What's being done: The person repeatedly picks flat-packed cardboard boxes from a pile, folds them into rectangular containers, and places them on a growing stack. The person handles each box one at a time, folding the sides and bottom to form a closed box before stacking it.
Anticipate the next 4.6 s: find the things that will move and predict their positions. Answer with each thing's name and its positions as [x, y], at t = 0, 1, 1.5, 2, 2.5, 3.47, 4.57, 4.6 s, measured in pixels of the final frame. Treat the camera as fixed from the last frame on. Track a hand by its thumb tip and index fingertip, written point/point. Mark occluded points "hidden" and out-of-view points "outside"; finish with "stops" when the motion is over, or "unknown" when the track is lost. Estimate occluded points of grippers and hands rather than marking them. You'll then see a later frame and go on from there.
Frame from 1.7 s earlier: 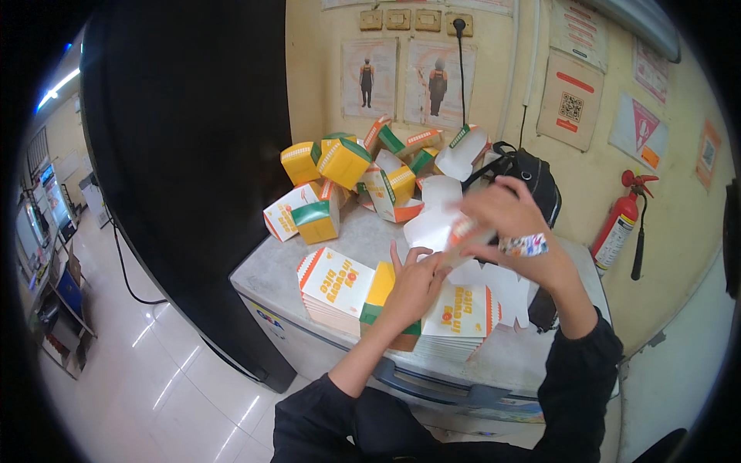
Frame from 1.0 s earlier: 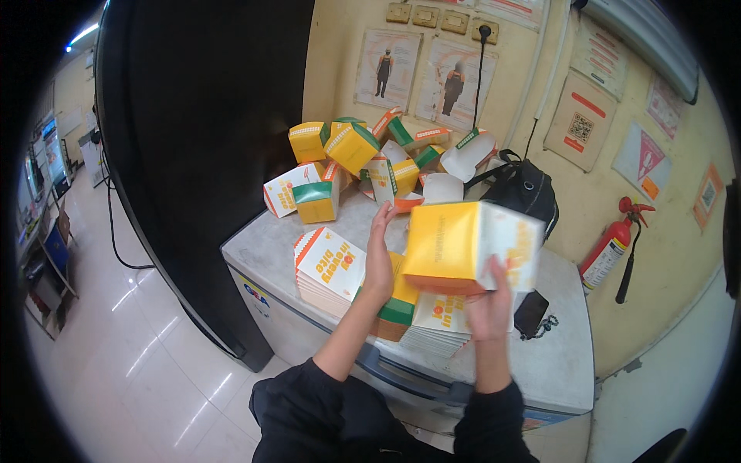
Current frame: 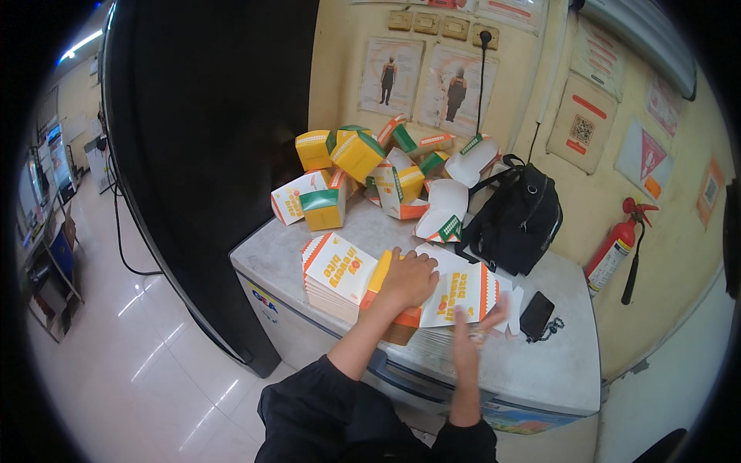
yellow and white cardboard food box: [423, 294] [408, 306] [408, 306] [408, 306] [408, 306] hidden hidden hidden
yellow and white cardboard food box: [439, 225] [439, 225] [450, 200] [445, 233] [427, 249] [391, 288] [379, 285] [379, 285]
left hand: [434, 274]/[431, 266] [437, 276]/[431, 267] [446, 266]/[415, 215] [442, 257]/[445, 247] [410, 241]/[409, 228] [359, 272]/[360, 257] [452, 267]/[436, 230] [452, 267]/[434, 227]
right hand: [459, 305]/[484, 289] [451, 266]/[449, 244] [467, 213]/[468, 198] [479, 200]/[476, 178] [463, 273]/[454, 262] [415, 280]/[436, 264] [458, 243]/[457, 236] [462, 239]/[461, 232]

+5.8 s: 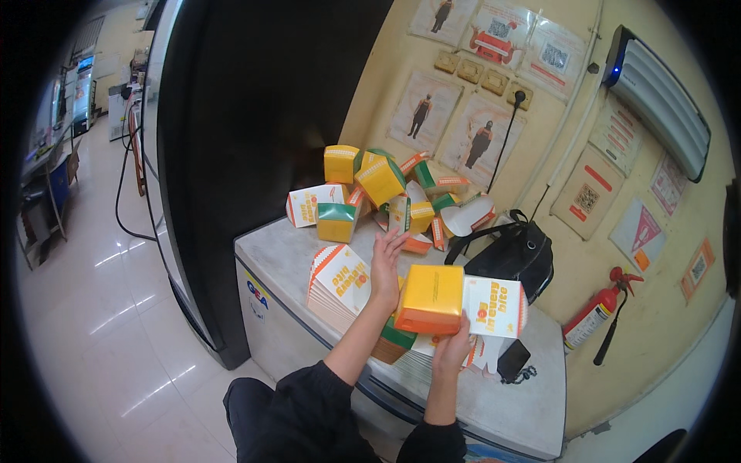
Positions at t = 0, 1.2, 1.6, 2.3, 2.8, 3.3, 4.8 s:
yellow and white cardboard food box: [449, 301] [421, 319] [413, 324] [399, 328] [399, 328] [399, 328] hidden
yellow and white cardboard food box: [410, 220] [410, 220] [410, 220] [445, 224] [441, 250] [414, 269] [391, 296]
left hand: [378, 234]/[399, 226] [434, 296]/[422, 294] [431, 300]/[417, 298] [436, 284]/[422, 258] [412, 250]/[410, 245] [396, 254]/[384, 231] [451, 291]/[445, 261]
right hand: [463, 312]/[462, 302] [450, 309]/[452, 313] [436, 316]/[439, 299] [455, 245]/[453, 237] [468, 267]/[462, 255] [449, 282]/[444, 279] [450, 270]/[455, 247]

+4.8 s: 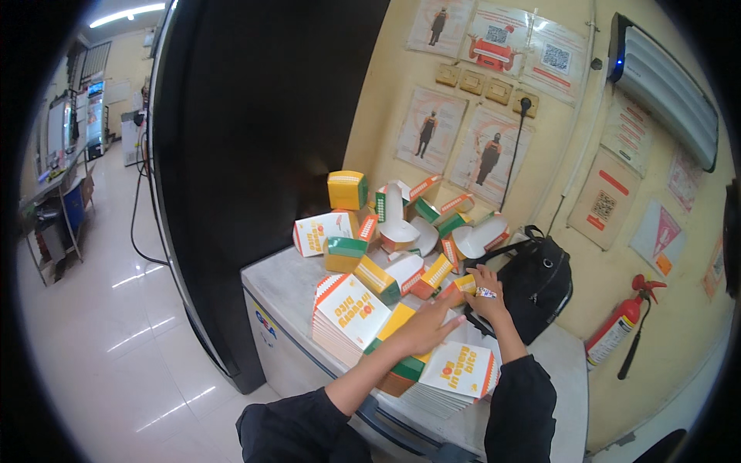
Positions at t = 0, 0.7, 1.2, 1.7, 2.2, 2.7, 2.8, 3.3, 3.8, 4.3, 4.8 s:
yellow and white cardboard food box: [461, 288] [480, 295] [496, 296] [444, 326] [425, 350] [419, 355] [419, 353] [404, 360] stops
yellow and white cardboard food box: [432, 277] [432, 277] [432, 277] [432, 277] [432, 277] [432, 277] [432, 277] [432, 277] [434, 273] [478, 278] [438, 320]
left hand: [462, 320]/[455, 288] [458, 299]/[456, 287] [446, 291]/[453, 282] [372, 251]/[400, 248] [447, 333]/[440, 317] [443, 335]/[435, 323] [442, 336]/[436, 324] [439, 340]/[437, 327] [451, 332]/[447, 300] [431, 283]/[444, 284] [427, 293]/[417, 274]
right hand: [464, 294]/[468, 270] [530, 334]/[527, 326] [488, 319]/[491, 305] [456, 346]/[468, 341] [465, 364]/[510, 345] [461, 332]/[460, 336] [462, 333]/[460, 337] [447, 354]/[443, 345] [446, 297]/[440, 266] [532, 312]/[508, 292] [476, 316]/[447, 322]

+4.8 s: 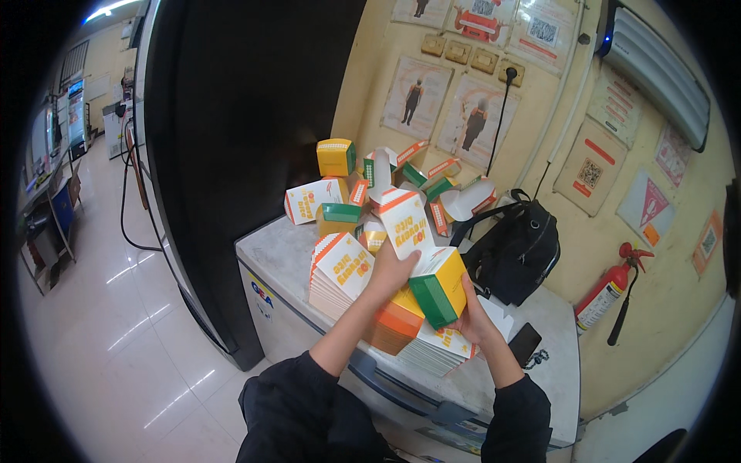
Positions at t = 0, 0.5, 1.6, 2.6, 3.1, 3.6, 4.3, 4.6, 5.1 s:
yellow and white cardboard food box: [431, 272] [394, 285] [399, 298] [399, 298] [399, 298] hidden hidden hidden hidden
yellow and white cardboard food box: [373, 235] [373, 235] [373, 235] [456, 240] [483, 253] [423, 290] [411, 308] [410, 306] [399, 297]
left hand: [418, 251]/[408, 234] [356, 262]/[325, 226] [441, 265]/[424, 239] [433, 257]/[438, 245] [374, 222]/[405, 218] [430, 245]/[431, 237] [428, 281]/[417, 276] [428, 282]/[420, 278] [380, 259]/[378, 259]
right hand: [467, 272]/[439, 280] [418, 275]/[434, 285] [441, 252]/[440, 233] [506, 261]/[484, 249] [500, 263]/[501, 245] [423, 314]/[441, 304] [443, 290]/[446, 288] [439, 305]/[442, 292] [400, 352]/[431, 293]

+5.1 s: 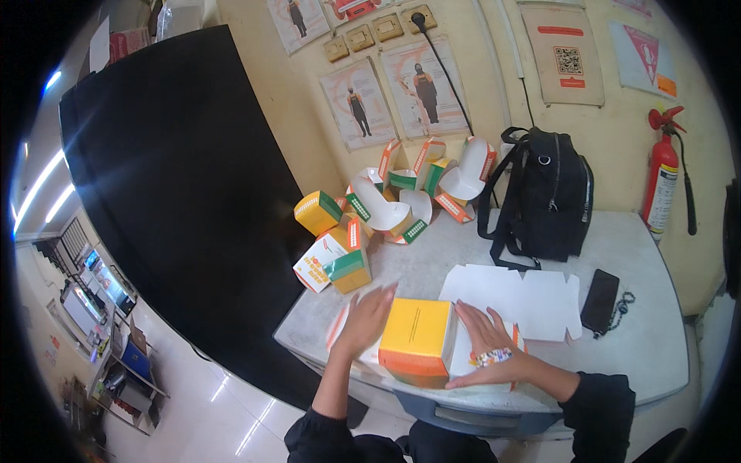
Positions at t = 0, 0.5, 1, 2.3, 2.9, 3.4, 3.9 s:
yellow and white cardboard food box: [419, 336] [421, 347] [421, 373] [421, 373] [421, 373] hidden hidden
yellow and white cardboard food box: [348, 270] [348, 270] [348, 270] [402, 314] [402, 322] [408, 334] [412, 349]
left hand: [394, 298]/[397, 294] [389, 322]/[397, 328] [369, 291]/[356, 273] [373, 328]/[362, 316] [379, 327]/[361, 310] [401, 307]/[397, 291] [336, 268]/[340, 274]
right hand: [448, 387]/[461, 308] [447, 394]/[458, 319] [445, 386]/[456, 313] [449, 388]/[468, 301] [425, 356]/[424, 295] [424, 356]/[416, 302] [410, 363]/[408, 309]

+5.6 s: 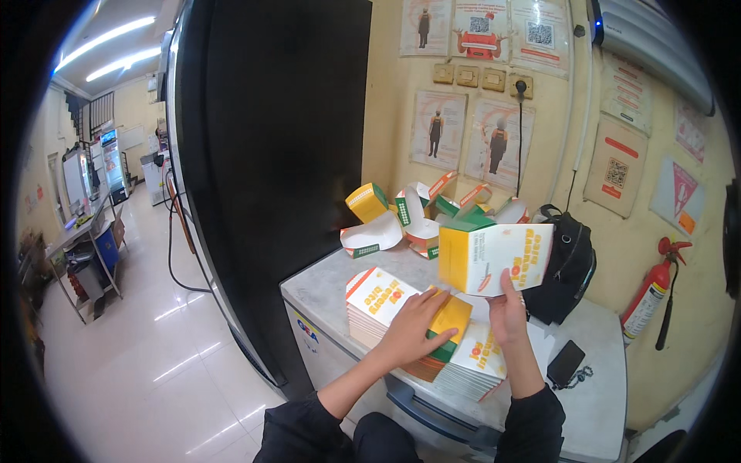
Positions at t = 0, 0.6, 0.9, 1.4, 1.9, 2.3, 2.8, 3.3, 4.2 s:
yellow and white cardboard food box: [486, 258] [448, 312] [455, 316] [449, 324] [444, 328] [437, 315] [448, 305] stops
yellow and white cardboard food box: [372, 236] [372, 236] [372, 236] [372, 236] [372, 236] [372, 236] [372, 230] [417, 231] [491, 282]
left hand: [452, 330]/[447, 294] [400, 280]/[411, 271] [448, 297]/[448, 278] [466, 307]/[456, 296] [467, 312]/[457, 299] [404, 277]/[407, 263] [347, 256]/[352, 244] [387, 234]/[395, 227] [449, 383]/[472, 370]
right hand: [508, 271]/[499, 258] [464, 332]/[476, 325] [460, 340]/[481, 330] [483, 301]/[490, 285] [477, 331]/[488, 312] [420, 354]/[439, 306] [423, 346]/[433, 313] [418, 355]/[434, 312] [434, 337]/[442, 317]

